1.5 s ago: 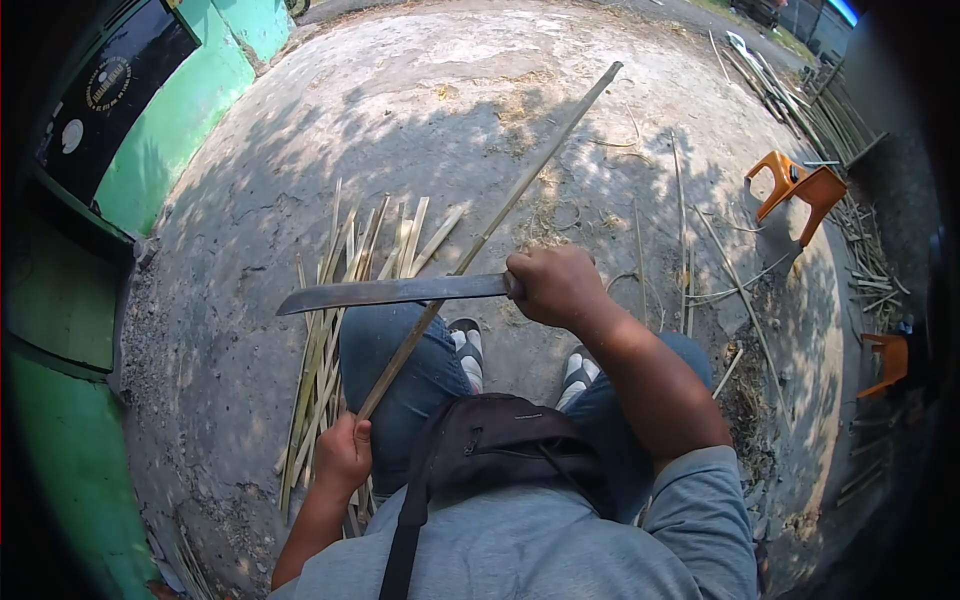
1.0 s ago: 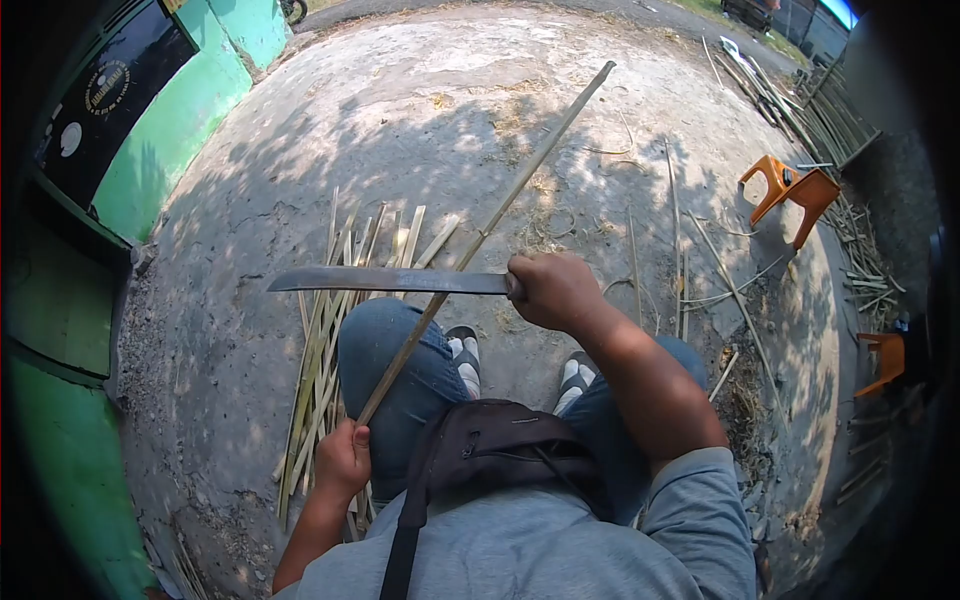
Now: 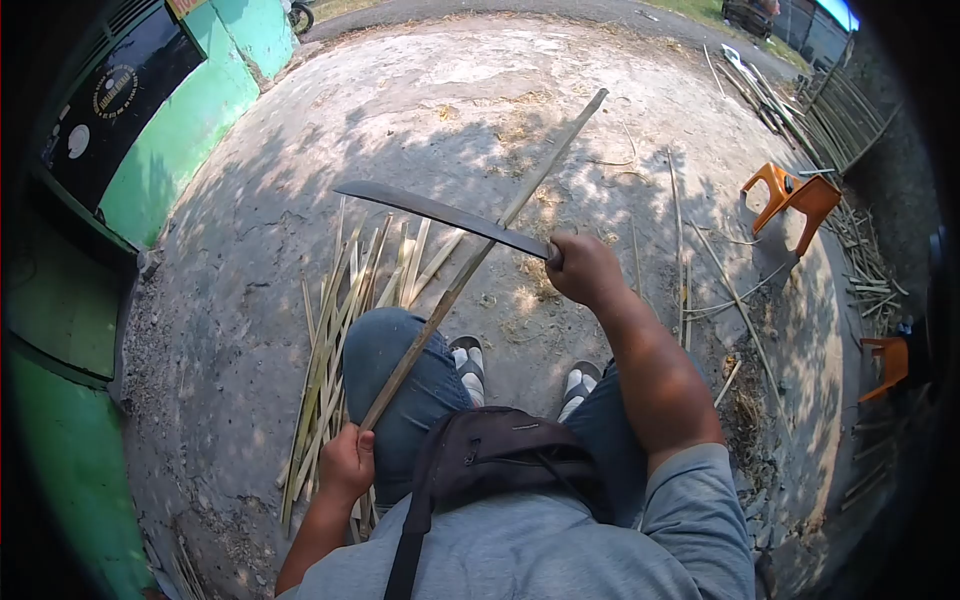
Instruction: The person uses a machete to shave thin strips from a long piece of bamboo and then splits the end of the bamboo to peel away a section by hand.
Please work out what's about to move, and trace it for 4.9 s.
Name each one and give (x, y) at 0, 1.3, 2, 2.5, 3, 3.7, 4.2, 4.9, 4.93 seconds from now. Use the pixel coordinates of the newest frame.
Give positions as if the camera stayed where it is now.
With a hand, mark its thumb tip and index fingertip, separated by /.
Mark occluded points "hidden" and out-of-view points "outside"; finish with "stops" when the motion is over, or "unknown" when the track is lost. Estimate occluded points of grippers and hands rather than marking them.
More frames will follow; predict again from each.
machete: (462, 219) (482, 192) (450, 240) (542, 136) (526, 156) (483, 227) (472, 214) (522, 169) (522, 174)
long bamboo strip: (462, 279) (468, 273) (476, 267) (469, 245) (473, 253) (475, 263) (480, 264) (485, 272) (484, 275)
right hand: (550, 253)/(556, 254) (568, 242)/(575, 246) (548, 262)/(556, 263) (601, 222)/(606, 224) (598, 217)/(604, 223) (577, 238)/(583, 241) (567, 242)/(574, 245) (598, 223)/(598, 226) (597, 226)/(598, 229)

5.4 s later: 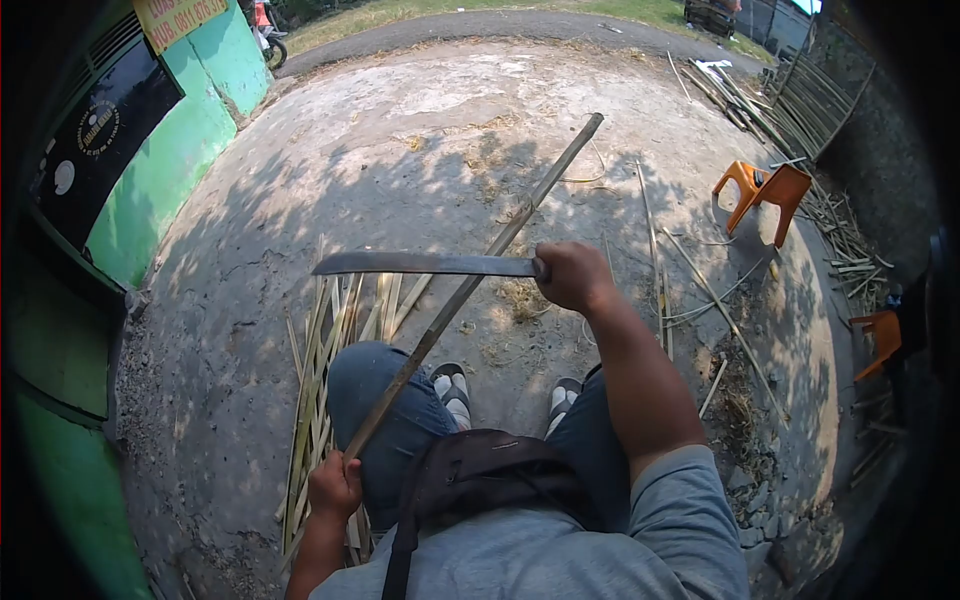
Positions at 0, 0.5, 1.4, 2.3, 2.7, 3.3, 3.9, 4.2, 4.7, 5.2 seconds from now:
machete: (444, 264) (436, 275) (443, 251) (527, 163) (441, 289) (432, 302) (418, 313) (451, 257) (460, 227) (416, 326)
long bamboo strip: (461, 295) (464, 297) (457, 292) (452, 287) (462, 277) (463, 279) (460, 294) (448, 312) (449, 302) (455, 297)
right hand: (540, 265)/(548, 266) (530, 281)/(537, 281) (538, 262)/(546, 264) (574, 237)/(578, 241) (540, 265)/(547, 267) (531, 286)/(539, 284) (513, 310)/(520, 309) (541, 278)/(542, 278) (545, 263)/(547, 267) (509, 302)/(515, 301)

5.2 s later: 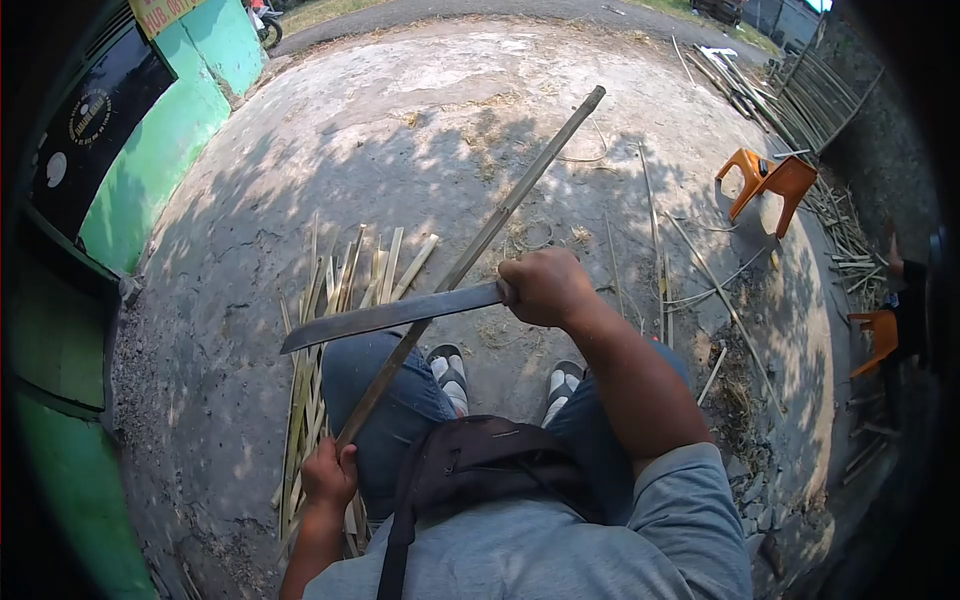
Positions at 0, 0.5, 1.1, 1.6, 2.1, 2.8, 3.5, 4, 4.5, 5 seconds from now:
machete: (413, 309) (465, 194) (432, 245) (431, 248) (433, 246) (434, 256) (442, 249) (441, 232) (497, 189) (492, 164)
long bamboo strip: (453, 277) (451, 271) (458, 258) (455, 258) (454, 258) (456, 264) (426, 284) (423, 275) (436, 274) (442, 272)
right hand: (510, 284)/(517, 283) (556, 245)/(563, 247) (533, 278)/(545, 266) (525, 276)/(543, 263) (526, 264)/(549, 261) (533, 256)/(545, 257) (537, 252)/(542, 252) (532, 253)/(540, 252) (558, 229)/(562, 231) (569, 217)/(569, 226)

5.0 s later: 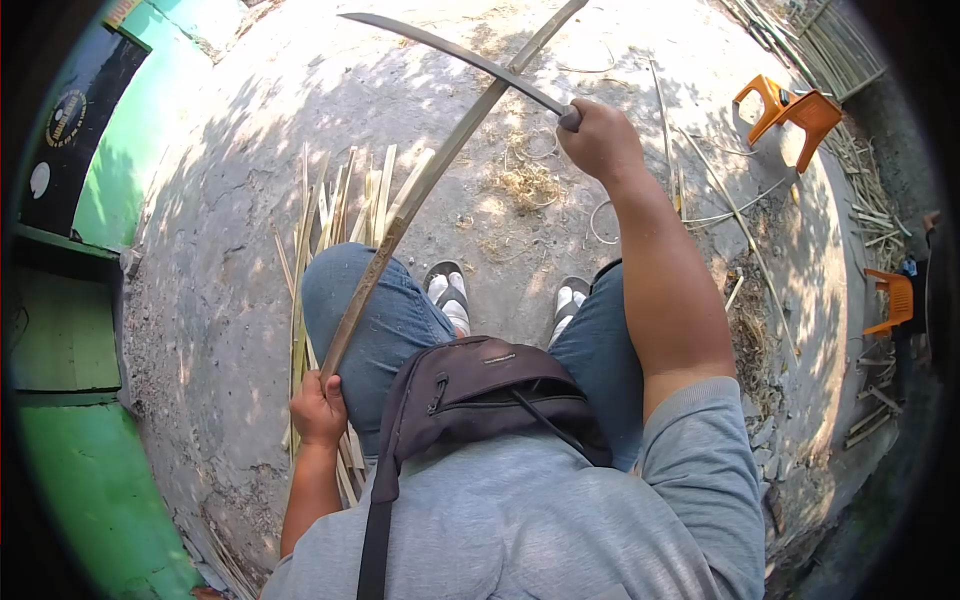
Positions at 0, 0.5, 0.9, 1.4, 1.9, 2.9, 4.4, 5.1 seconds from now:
machete: (474, 58) (398, 179) (529, 36) (439, 103) (416, 131) (425, 122) (453, 102) (427, 133)
long bamboo strip: (426, 180) (433, 173) (442, 172) (448, 156) (446, 152) (441, 176) (450, 166) (441, 158)
right hand: (566, 113)/(569, 124) (514, 160)/(524, 161) (589, 115)/(593, 122) (552, 118)/(563, 127) (531, 145)/(535, 147) (541, 130)/(549, 136) (566, 122)/(576, 125) (537, 130)/(549, 134)

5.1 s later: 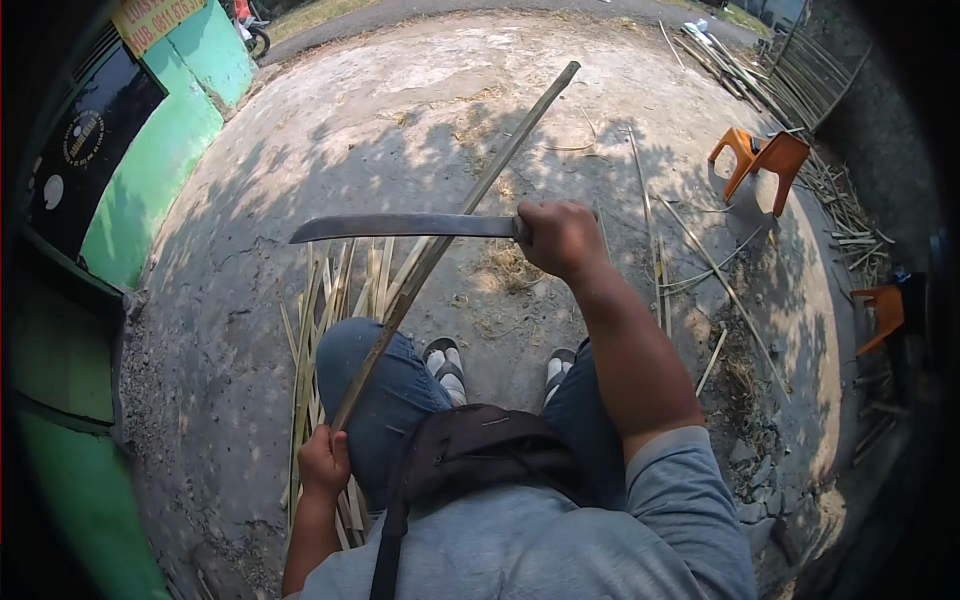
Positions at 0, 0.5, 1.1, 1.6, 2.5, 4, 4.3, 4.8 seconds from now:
machete: (429, 225) (499, 133) (438, 195) (503, 213) (523, 263) (528, 265) (534, 181) (531, 177)
long bamboo strip: (439, 244) (438, 260) (406, 284) (408, 276) (461, 308) (480, 264) (475, 234) (467, 237)
left hand: (345, 432)/(333, 446) (344, 430)/(332, 441) (344, 431)/(333, 439) (350, 427)/(342, 436) (426, 422)/(405, 400) (501, 439)/(491, 408) (542, 417)/(530, 404) (527, 419)/(519, 406)
right hand: (520, 221)/(531, 224) (558, 211)/(564, 210) (525, 229)/(531, 232) (479, 232)/(483, 241) (513, 212)/(517, 220) (531, 207)/(520, 213) (509, 207)/(511, 209) (506, 206)/(509, 209)

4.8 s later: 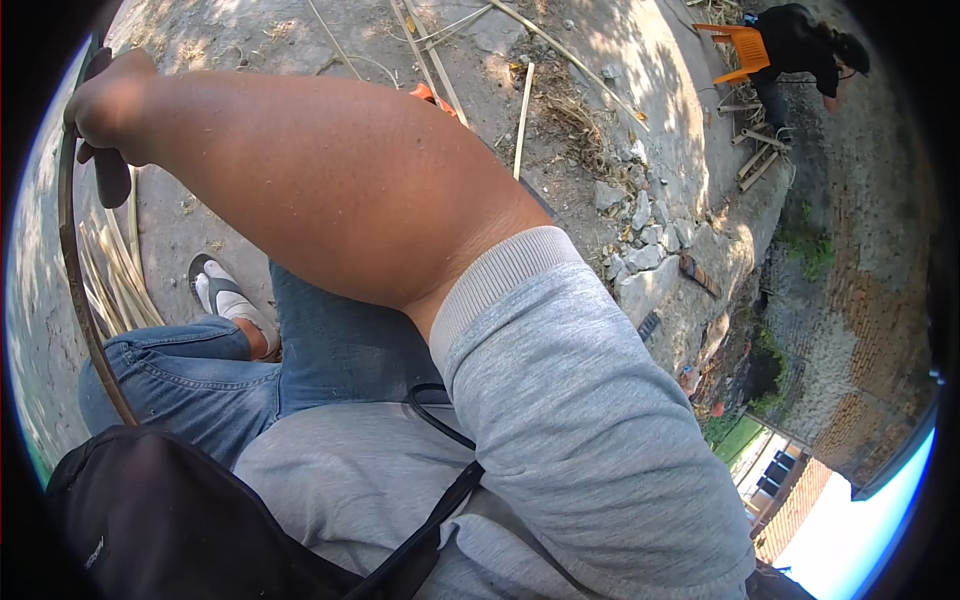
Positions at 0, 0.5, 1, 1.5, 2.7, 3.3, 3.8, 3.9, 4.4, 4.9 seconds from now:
machete: hidden (94, 72) (117, 142) (117, 142) hidden hidden (38, 242) hidden (47, 238) (58, 273)
long bamboo strip: (66, 202) (67, 220) (75, 250) (84, 265) (70, 307) (61, 266) (51, 262) (57, 264) (64, 272) (69, 285)

